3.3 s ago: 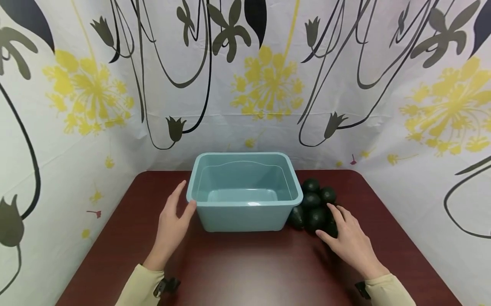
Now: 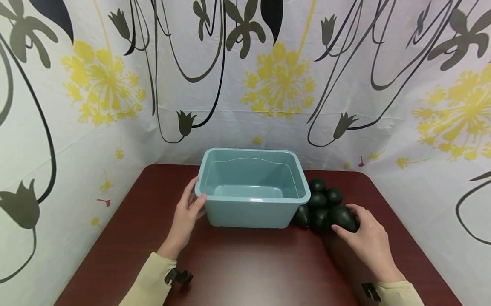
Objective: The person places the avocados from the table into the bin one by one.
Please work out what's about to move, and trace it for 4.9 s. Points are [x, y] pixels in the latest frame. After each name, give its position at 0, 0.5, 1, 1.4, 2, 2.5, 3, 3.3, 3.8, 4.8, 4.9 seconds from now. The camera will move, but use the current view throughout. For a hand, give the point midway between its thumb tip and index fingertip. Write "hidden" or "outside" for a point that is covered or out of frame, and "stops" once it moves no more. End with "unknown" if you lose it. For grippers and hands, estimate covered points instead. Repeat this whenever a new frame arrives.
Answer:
dark green avocado: [344, 219] [340, 212] [339, 204] [334, 201] [325, 194] [316, 188] [304, 176] [297, 172] [287, 170] [277, 159] [275, 159]
right hand: [344, 216] [341, 210] [340, 202] [336, 198] [328, 190] [319, 185] [306, 175] [300, 172] [289, 170] [276, 162] [274, 162]

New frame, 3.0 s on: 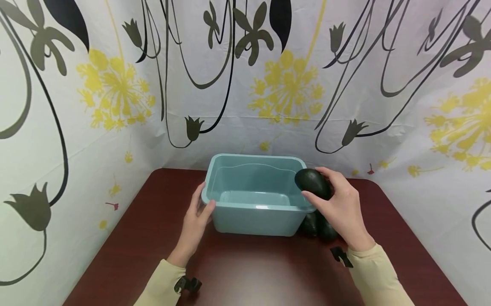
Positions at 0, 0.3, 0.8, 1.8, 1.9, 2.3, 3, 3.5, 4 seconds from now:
dark green avocado: [314, 184] [307, 180] [296, 178] [284, 168] [283, 169] [278, 171] [274, 174] [229, 194] [229, 194]
right hand: [315, 182] [308, 179] [296, 177] [283, 168] [281, 168] [277, 170] [274, 173] [275, 171] [278, 173]

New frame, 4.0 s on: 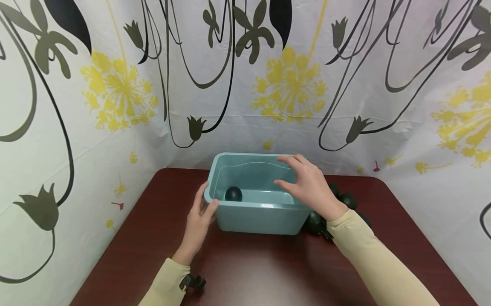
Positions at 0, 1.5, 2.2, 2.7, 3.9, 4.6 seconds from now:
right hand: [280, 171] [292, 174] [303, 176] [315, 182] [338, 200] [353, 213]

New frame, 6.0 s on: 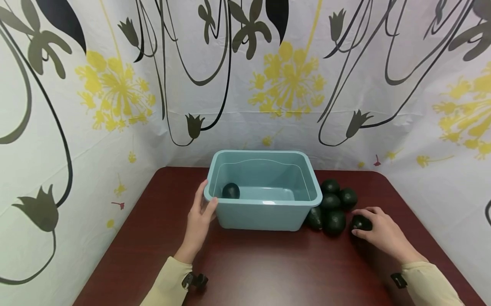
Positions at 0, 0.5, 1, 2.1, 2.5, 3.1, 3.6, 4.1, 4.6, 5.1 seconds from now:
dark green avocado: [361, 224] [363, 229] [362, 228] [363, 226] [363, 225] [365, 222] [366, 220] [366, 218] stops
right hand: [356, 222] [361, 228] [364, 228] [364, 227] [363, 224] [365, 222] [364, 219] [365, 217] stops

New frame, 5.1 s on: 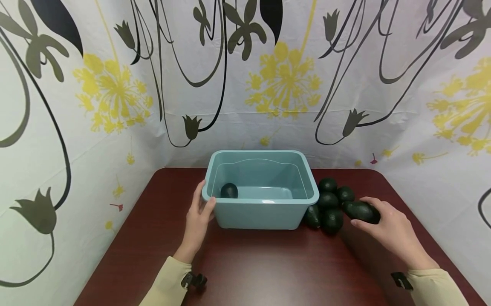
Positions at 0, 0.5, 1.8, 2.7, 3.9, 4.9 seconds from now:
dark green avocado: [362, 212] [364, 211] [364, 205] [355, 195] [345, 190] [334, 179]
right hand: [361, 211] [361, 210] [361, 202] [354, 193] [345, 188] [334, 179]

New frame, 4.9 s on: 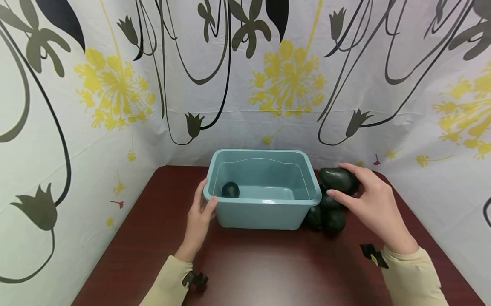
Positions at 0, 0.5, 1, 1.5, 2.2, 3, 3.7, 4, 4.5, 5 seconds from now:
dark green avocado: [338, 180] [330, 178] [324, 176] [320, 175] [319, 167] [310, 161] [298, 160] [295, 161] [292, 163] [247, 182]
right hand: [338, 180] [331, 177] [325, 176] [322, 175] [323, 168] [314, 162] [302, 160] [299, 162] stops

